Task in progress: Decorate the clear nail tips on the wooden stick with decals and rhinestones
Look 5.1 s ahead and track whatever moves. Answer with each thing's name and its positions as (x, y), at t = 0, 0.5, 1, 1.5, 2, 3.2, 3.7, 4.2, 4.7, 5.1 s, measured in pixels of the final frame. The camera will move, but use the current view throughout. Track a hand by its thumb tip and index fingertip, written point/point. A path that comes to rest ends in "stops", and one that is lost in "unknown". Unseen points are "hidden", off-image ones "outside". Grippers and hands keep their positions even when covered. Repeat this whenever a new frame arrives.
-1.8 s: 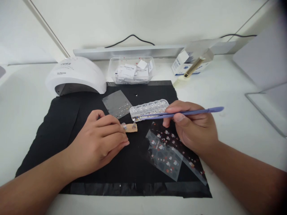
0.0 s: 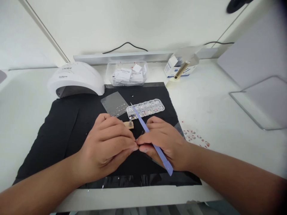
purple tweezers: (152, 139) (161, 129) (162, 125) (163, 125) (185, 131) (163, 155) (160, 156) (159, 158) stops
left hand: (133, 143)/(135, 147) (127, 141)/(129, 146) (123, 135)/(124, 140) (119, 133)/(122, 137) (116, 128)/(117, 130) (115, 133)/(115, 136) (123, 139)/(123, 143) (125, 140)/(123, 146) stops
right hand: (140, 148)/(137, 146) (150, 137)/(149, 139) (152, 134)/(150, 135) (153, 135)/(151, 135) (204, 148)/(152, 123) (190, 183)/(169, 166) (175, 187)/(163, 166) (175, 182)/(162, 168) (168, 174)/(158, 166) (167, 170)/(162, 168)

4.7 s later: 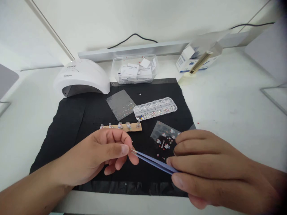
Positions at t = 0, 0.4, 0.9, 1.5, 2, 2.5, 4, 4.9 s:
purple tweezers: (173, 171) (173, 171) (173, 172) (175, 176) (175, 176) (193, 159) (195, 142) (192, 141)
tiny gold-backed rhinestone: (130, 149) (131, 149) (130, 149) (131, 152) (130, 151) (135, 135) (142, 127) (143, 128)
left hand: (133, 148)/(131, 153) (133, 148)/(131, 153) (134, 148)/(129, 154) (134, 151)/(128, 156) (134, 149)/(133, 155) (114, 131)/(117, 130) (133, 130)/(134, 126) (133, 129)/(137, 129)
right hand: (189, 196)/(173, 180) (188, 192)/(179, 185) (183, 192)/(174, 183) (182, 188)/(176, 188) (183, 189)/(179, 192) (187, 163)/(174, 160) (182, 143)/(172, 144) (178, 142)/(172, 144)

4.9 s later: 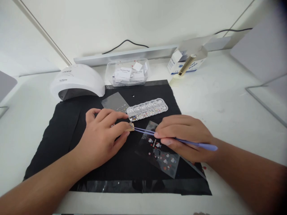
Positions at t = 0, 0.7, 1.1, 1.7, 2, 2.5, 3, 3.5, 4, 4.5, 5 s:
purple tweezers: (175, 138) (175, 138) (176, 138) (185, 112) (186, 108) (183, 107) (184, 110) (185, 112) stops
right hand: (163, 139)/(158, 142) (162, 138)/(157, 141) (163, 139)/(157, 140) (179, 106)/(171, 108) (187, 104)/(173, 103) (185, 102)/(173, 101) (181, 106)/(173, 104) (180, 108)/(168, 108) stops

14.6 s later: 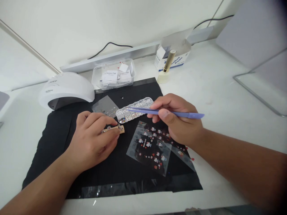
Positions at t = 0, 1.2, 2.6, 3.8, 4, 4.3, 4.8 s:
purple tweezers: (165, 113) (165, 113) (161, 117) (162, 117) (171, 131) (169, 163) (168, 167)
left hand: (115, 132)/(119, 133) (114, 133)/(118, 133) (108, 157)/(105, 161) (114, 147)/(112, 150) (113, 149)/(110, 158) (111, 137)/(109, 147) (112, 142)/(110, 149)
right hand: (157, 109)/(151, 111) (157, 110)/(151, 111) (150, 117)/(148, 114) (151, 118)/(149, 116) (159, 130)/(153, 125) (164, 169)/(152, 168) (158, 170)/(153, 175)

